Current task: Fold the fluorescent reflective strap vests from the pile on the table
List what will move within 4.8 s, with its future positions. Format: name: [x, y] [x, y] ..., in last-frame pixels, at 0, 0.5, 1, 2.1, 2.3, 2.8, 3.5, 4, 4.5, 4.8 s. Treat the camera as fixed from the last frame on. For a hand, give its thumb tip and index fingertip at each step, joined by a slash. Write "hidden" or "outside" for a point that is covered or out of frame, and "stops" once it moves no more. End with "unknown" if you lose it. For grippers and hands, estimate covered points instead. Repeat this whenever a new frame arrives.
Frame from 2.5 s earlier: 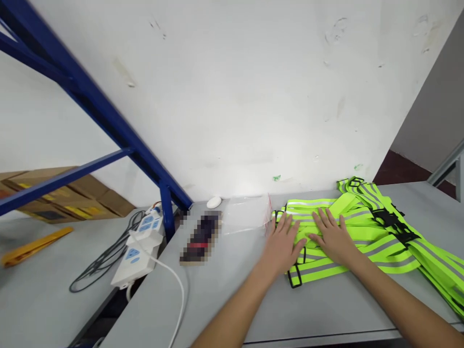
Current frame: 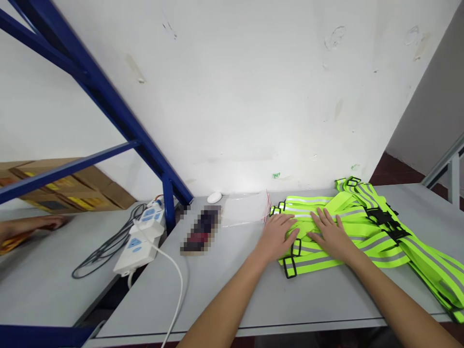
stack of clear zip bags: [244, 210] [249, 206] [245, 211] [239, 201] [242, 203] [236, 222] [250, 207] [240, 208] stops
left hand: [298, 229]/[300, 219] [260, 226]/[258, 210] [245, 230]/[240, 220] [231, 204]/[233, 198] [238, 210]/[239, 202] [228, 219]/[232, 216] [250, 213]/[249, 199] [244, 234]/[256, 215] [254, 218]/[252, 209] [299, 231]/[304, 215]
right hand: [308, 232]/[310, 212] [309, 233]/[311, 214] [256, 205]/[260, 200] [246, 206]/[252, 199] [245, 212]/[250, 198] [242, 222]/[245, 210] [253, 214]/[263, 193] [246, 228]/[242, 217] [341, 237]/[337, 231] [344, 239]/[338, 232]

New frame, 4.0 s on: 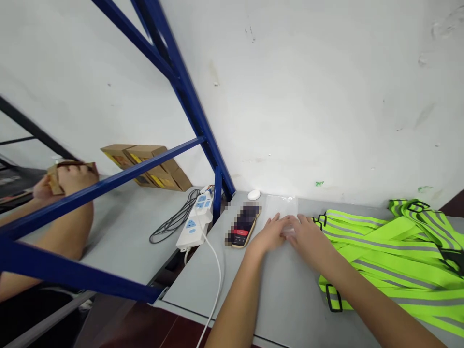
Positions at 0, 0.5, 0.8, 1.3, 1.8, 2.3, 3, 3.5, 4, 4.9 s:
fluorescent reflective strap vest: [413, 280] [413, 280] [413, 280] [413, 280] [413, 280] [438, 275] [446, 283] [447, 283] [442, 283] [405, 267]
left hand: [284, 238]/[297, 221] [296, 225]/[293, 214] [350, 253]/[356, 236] [354, 272]/[363, 251] [429, 280]/[434, 276] outside outside outside outside [442, 248]/[462, 255]
right hand: [290, 235]/[286, 222] [403, 275]/[397, 265] [409, 279]/[400, 267] [419, 276]/[411, 273] outside outside outside outside outside outside

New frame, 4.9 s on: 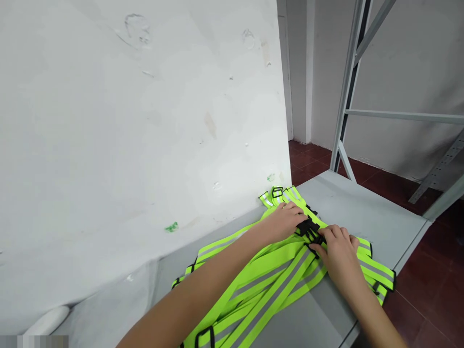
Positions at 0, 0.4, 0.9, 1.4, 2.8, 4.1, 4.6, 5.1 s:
fluorescent reflective strap vest: [299, 246] [300, 252] [303, 260] [300, 267] [307, 267] [294, 256] [294, 249] [287, 240]
left hand: [296, 226]/[307, 222] [298, 227]/[307, 227] [299, 245]/[315, 236] [284, 261]/[287, 267] [308, 248]/[312, 249] [328, 282]/[326, 269] [341, 289]/[326, 251] [314, 248]/[318, 236]
right hand: [314, 237]/[318, 235] [318, 235]/[317, 241] [317, 238]/[323, 245] [321, 250]/[327, 257] [359, 322]/[353, 279] [288, 232]/[298, 227] [289, 206]/[294, 196] [277, 198]/[277, 184]

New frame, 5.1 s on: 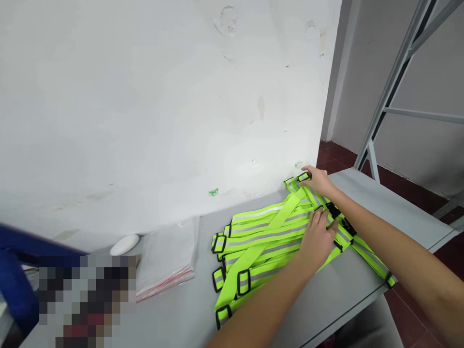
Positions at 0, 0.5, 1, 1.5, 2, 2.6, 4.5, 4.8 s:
fluorescent reflective strap vest: [306, 220] [311, 219] [316, 218] [320, 221] [315, 222] [320, 224] [337, 246] [342, 245]
left hand: [332, 230]/[336, 221] [333, 233]/[334, 218] [332, 236]/[330, 233] [327, 204]/[327, 190] [311, 171]/[310, 176] unknown
right hand: [301, 183]/[302, 171] [326, 198]/[322, 199] [351, 243]/[342, 245] [340, 202]/[336, 195] [323, 228]/[327, 208] [336, 219]/[342, 200] [407, 272]/[415, 261] [399, 261]/[402, 250]

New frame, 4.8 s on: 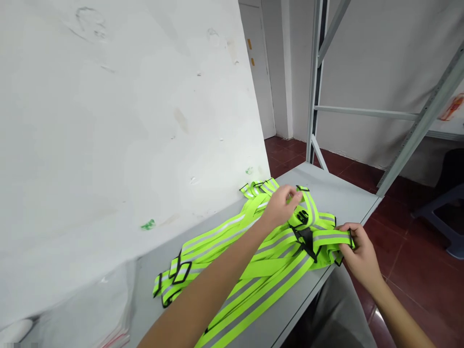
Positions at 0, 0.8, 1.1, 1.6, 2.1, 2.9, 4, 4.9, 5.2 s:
fluorescent reflective strap vest: [294, 244] [291, 227] [289, 231] [286, 227] [286, 225] [282, 225] [284, 229] [280, 231] [274, 234]
left hand: [300, 192]/[299, 197] [272, 171]/[276, 174] [268, 176]/[274, 176] [274, 172]/[272, 173] [275, 171]/[272, 171] [271, 181]/[269, 188] [305, 243]/[308, 218] [299, 238]/[306, 229] [301, 241]/[304, 245]
right hand: [340, 242]/[341, 231] [355, 262]/[355, 254] [342, 266]/[347, 249] [343, 267]/[331, 265] [343, 248]/[345, 238] [330, 243]/[340, 223] [325, 252]/[334, 243] [297, 213]/[299, 214] [284, 213]/[292, 212]

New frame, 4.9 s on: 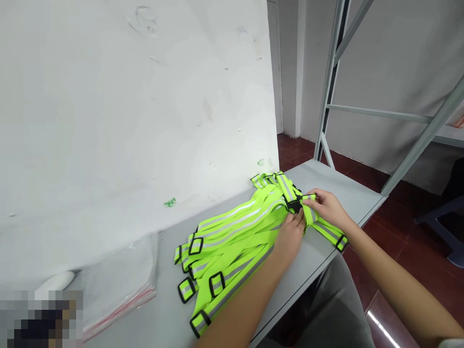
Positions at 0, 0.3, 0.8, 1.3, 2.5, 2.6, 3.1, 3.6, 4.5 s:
fluorescent reflective strap vest: [286, 217] [280, 220] [277, 218] [274, 216] [282, 212] [283, 213] [285, 212] [293, 215] [285, 229]
left hand: [303, 226]/[310, 218] [305, 228]/[308, 232] [309, 227]/[304, 212] [307, 228]/[304, 214] [304, 225]/[304, 214] [304, 225]/[305, 215] [297, 213]/[299, 206] [299, 214]/[297, 196] [281, 242]/[277, 232]
right hand: [304, 201]/[305, 203] [291, 202]/[298, 202] [286, 188]/[292, 186] [271, 182]/[280, 181] [316, 225]/[307, 225] [314, 224]/[306, 220] [313, 225]/[302, 214] [315, 227]/[305, 216] [299, 230]/[300, 215]

